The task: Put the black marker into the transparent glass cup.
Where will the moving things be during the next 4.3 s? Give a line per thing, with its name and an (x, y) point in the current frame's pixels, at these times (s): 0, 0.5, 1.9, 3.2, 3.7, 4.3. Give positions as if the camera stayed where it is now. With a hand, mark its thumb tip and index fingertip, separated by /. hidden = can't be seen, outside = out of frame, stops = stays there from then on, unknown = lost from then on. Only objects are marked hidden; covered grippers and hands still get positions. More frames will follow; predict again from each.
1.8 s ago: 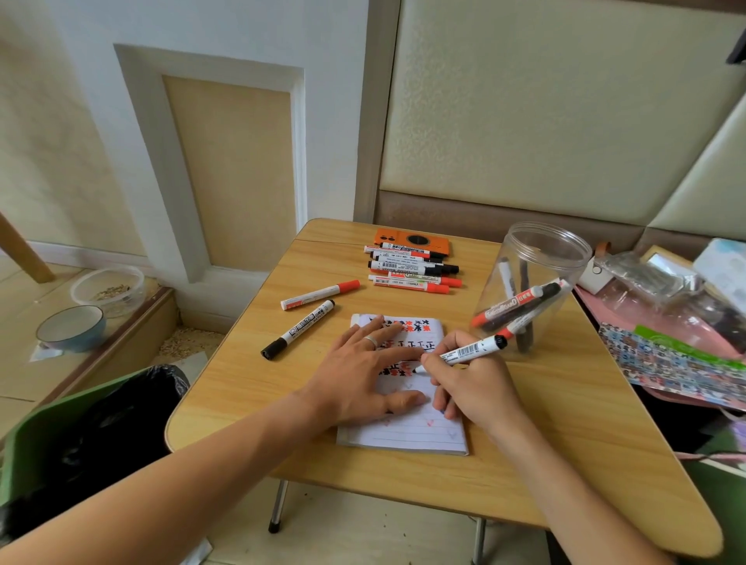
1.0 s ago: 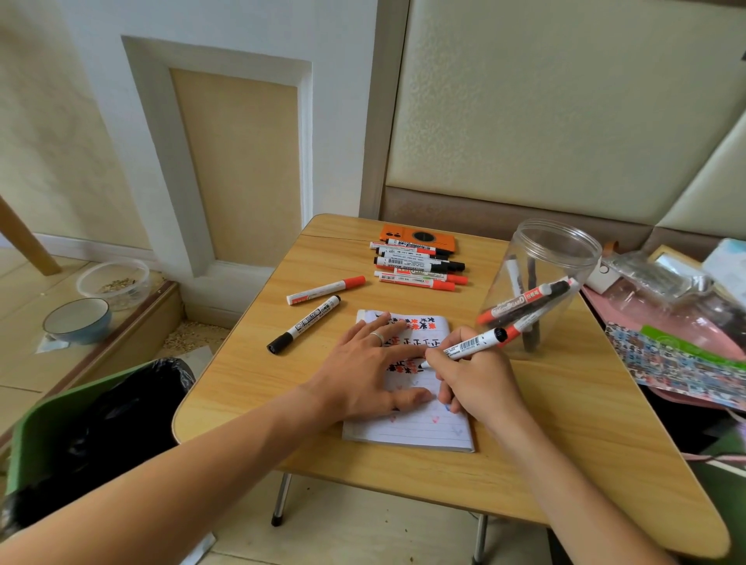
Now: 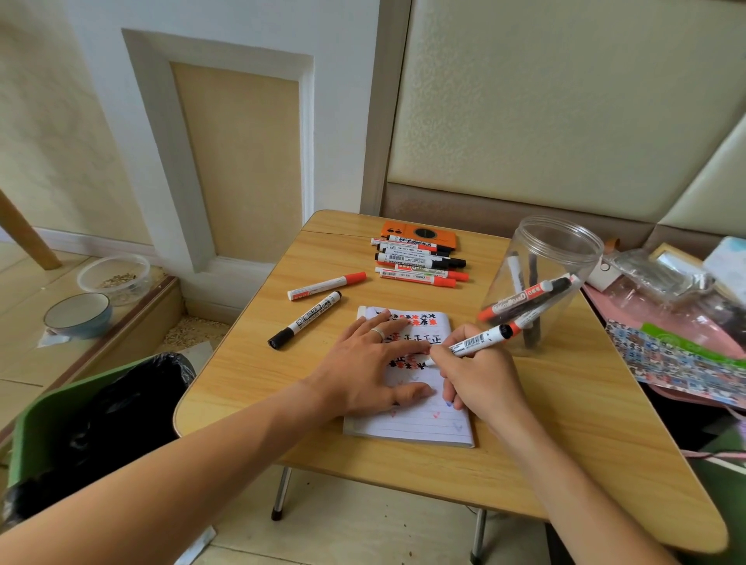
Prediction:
black-capped white marker: (472, 345) (467, 346) (433, 347) (417, 345) (415, 345) (468, 300)
left hand: (429, 386)/(427, 338) (428, 386)/(427, 337) (365, 350)/(380, 335) (415, 352)/(415, 334) (408, 353)/(409, 336) (390, 362)/(399, 339)
right hand: (435, 348)/(441, 353) (429, 355)/(438, 358) (403, 338)/(411, 349) (430, 326)/(428, 345) (428, 326)/(424, 346) (480, 277)/(484, 287)

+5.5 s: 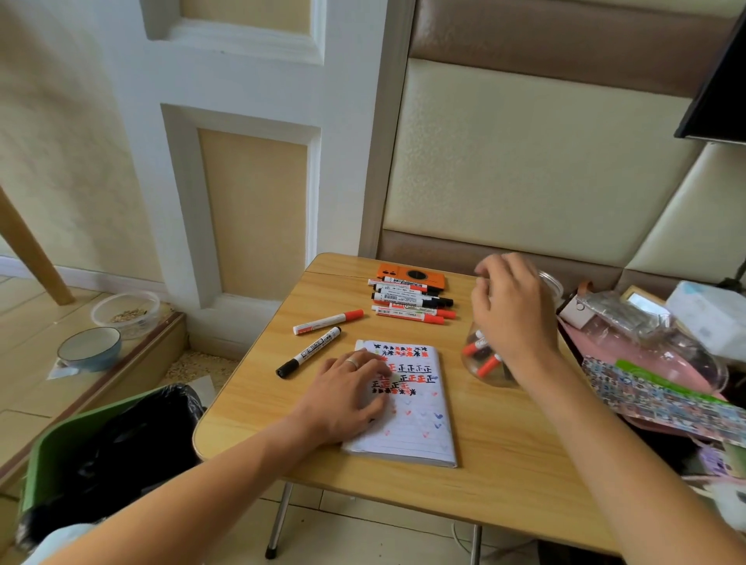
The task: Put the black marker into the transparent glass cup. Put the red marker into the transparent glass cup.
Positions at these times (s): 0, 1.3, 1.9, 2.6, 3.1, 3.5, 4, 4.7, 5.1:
red-capped white marker: (329, 322) (349, 314) (402, 363) (397, 374) (391, 369) (395, 367) (400, 370) (445, 358) (463, 365)
red marker cap: (354, 315) (376, 304) (376, 344) hidden hidden (363, 352) (347, 363) (321, 351) (321, 351)
left hand: (389, 391)/(392, 369) (340, 320)/(340, 316) (370, 357)/(378, 330) (382, 360)/(370, 373) (370, 358)/(364, 375) (367, 348)/(357, 356) (349, 353)/(340, 340) (384, 409)/(395, 360) (395, 406)/(400, 366)
right hand: (487, 281)/(484, 278) (403, 369)/(395, 343) (401, 365)/(402, 354) (382, 376)/(389, 373) (375, 375)/(381, 374) (382, 365)/(395, 369) (388, 365)/(392, 367) (456, 353)/(442, 331) (435, 358)/(434, 357)

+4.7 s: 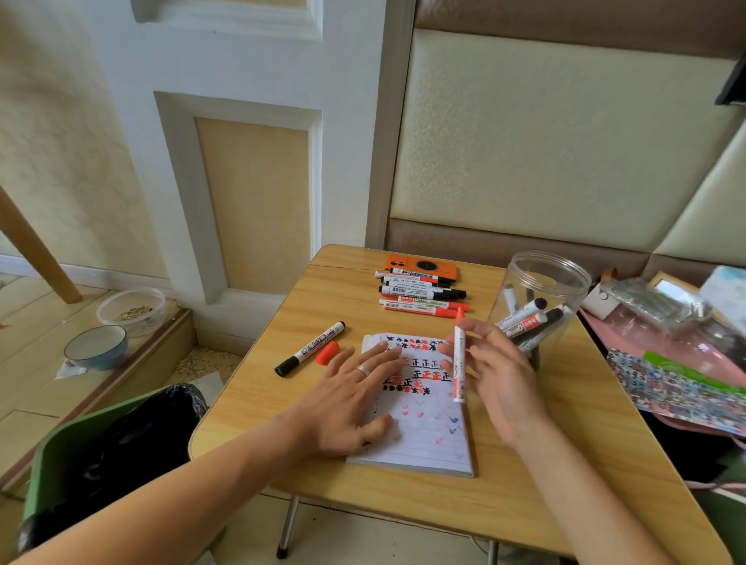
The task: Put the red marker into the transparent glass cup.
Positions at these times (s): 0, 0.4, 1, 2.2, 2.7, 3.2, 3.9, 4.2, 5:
red-capped white marker: (459, 356) (479, 365) (481, 370) (476, 373) (475, 375) (476, 374) (469, 372) (452, 373) (424, 367)
red marker cap: (328, 353) (328, 353) (328, 353) (328, 353) (328, 353) (328, 353) (328, 353) (340, 355) (378, 363)
left hand: (393, 413)/(404, 359) (406, 411)/(409, 366) (410, 425)/(420, 370) (411, 426)/(423, 374) (411, 426)/(423, 374) (410, 425)/(423, 374) (410, 419)/(421, 373) (336, 349)/(343, 333) (384, 364)/(388, 355)
right hand: (470, 351)/(456, 327) (448, 357)/(447, 356) (443, 371)/(449, 379) (440, 379)/(449, 387) (438, 382)/(448, 390) (439, 382)/(449, 391) (436, 377)/(443, 387) (419, 373)/(426, 381) (407, 359)/(402, 359)

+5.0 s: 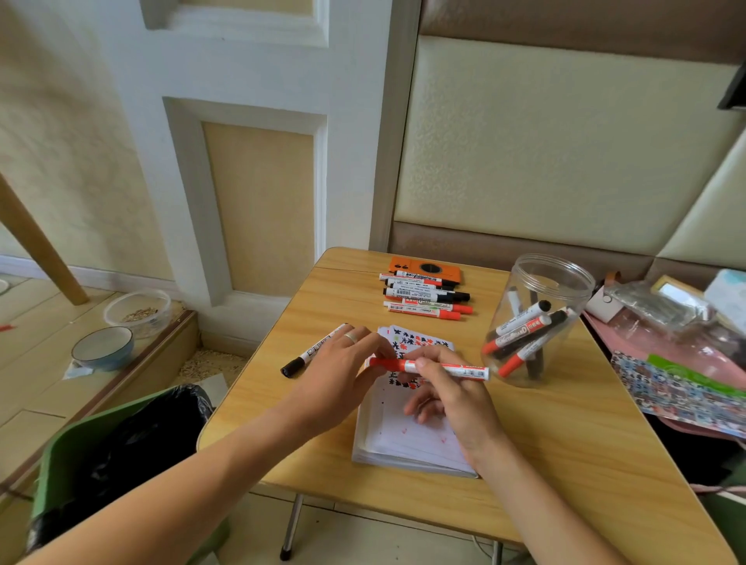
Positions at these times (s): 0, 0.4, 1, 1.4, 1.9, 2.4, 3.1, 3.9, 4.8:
red-capped white marker: (429, 368) (412, 369) (404, 381) (404, 384) (346, 357) (333, 338) (334, 355) stops
red-capped white marker: (424, 311) (424, 311) (424, 311) (424, 311) (424, 311) (424, 311) (422, 310) (423, 343) (425, 383)
red marker cap: (384, 363) (374, 366) (373, 379) (376, 383) hidden hidden (315, 372) stops
red marker cap: (450, 316) (450, 316) (450, 316) (450, 316) (450, 316) (450, 316) (435, 343) (415, 381) hidden
left hand: (389, 365)/(393, 356) (378, 368)/(383, 360) (409, 387)/(410, 376) (408, 386)/(406, 383) (353, 362)/(340, 360) (329, 344)/(328, 332) (390, 375)/(396, 362) (402, 376)/(398, 365) (407, 370)/(404, 374)
right hand: (412, 360)/(407, 360) (444, 342)/(436, 350) (416, 362)/(413, 379) (418, 363)/(418, 381) (416, 373)/(414, 374) (415, 378)/(408, 381) (440, 317)/(434, 308) (423, 363)/(421, 360) (412, 384)/(412, 381)

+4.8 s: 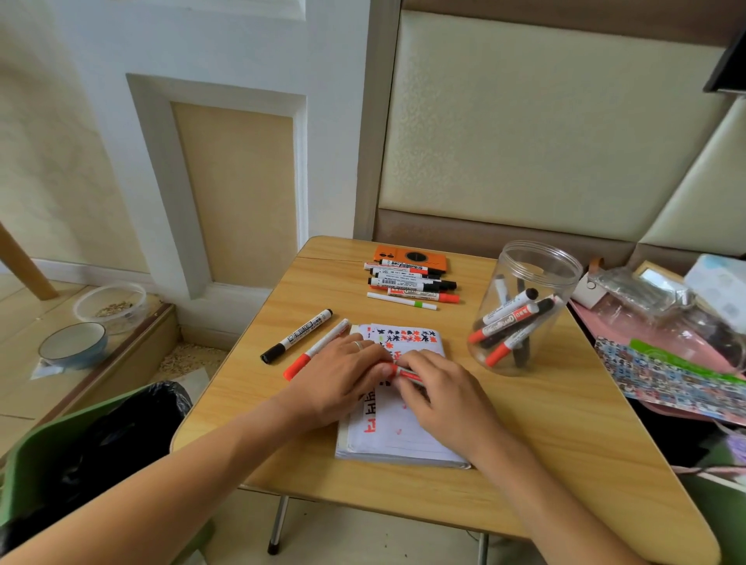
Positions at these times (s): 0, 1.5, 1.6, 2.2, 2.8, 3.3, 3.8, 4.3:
red-capped white marker: (411, 376) (402, 367) (404, 365) (472, 335) (470, 365) (463, 366) stops
red marker cap: hidden (339, 361) (337, 360) (324, 356) stops
left hand: (392, 363)/(390, 367) (359, 365)/(353, 338) (376, 378)/(374, 338) (408, 386)/(408, 359) (426, 400)/(422, 364) (429, 408)/(421, 361) stops
right hand: (398, 377)/(398, 373) (390, 365)/(403, 384) (407, 357)/(402, 374) (453, 352)/(445, 330) (427, 366)/(438, 375) (424, 369)/(436, 377) stops

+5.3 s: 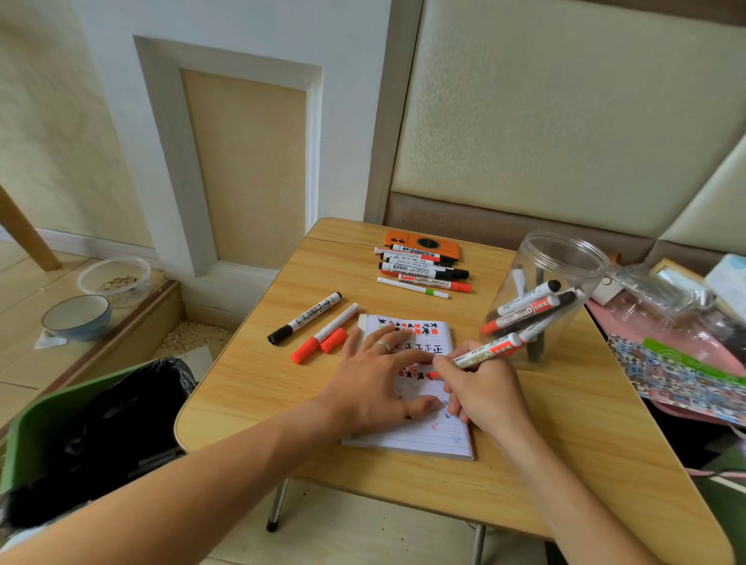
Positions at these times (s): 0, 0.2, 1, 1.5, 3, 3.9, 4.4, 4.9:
red-capped white marker: (477, 356) (477, 357) (455, 357) (459, 358) (418, 354) (401, 359) (372, 337) (412, 364)
red marker cap: (333, 340) (333, 340) (347, 324) (357, 312) (384, 353) hidden hidden (388, 401)
left hand: (440, 399)/(431, 350) (438, 397)/(432, 350) (344, 335)/(335, 327) (347, 317)/(352, 306) (422, 365)/(418, 341) (398, 362)/(393, 353) (369, 341)/(359, 335) (409, 364)/(403, 362)
right hand: (438, 359)/(445, 369) (436, 361)/(443, 370) (415, 349)/(424, 363) (415, 348)/(421, 357) (437, 333)/(428, 349) (421, 338)/(418, 355) (421, 344)/(416, 343) (430, 330)/(421, 342)

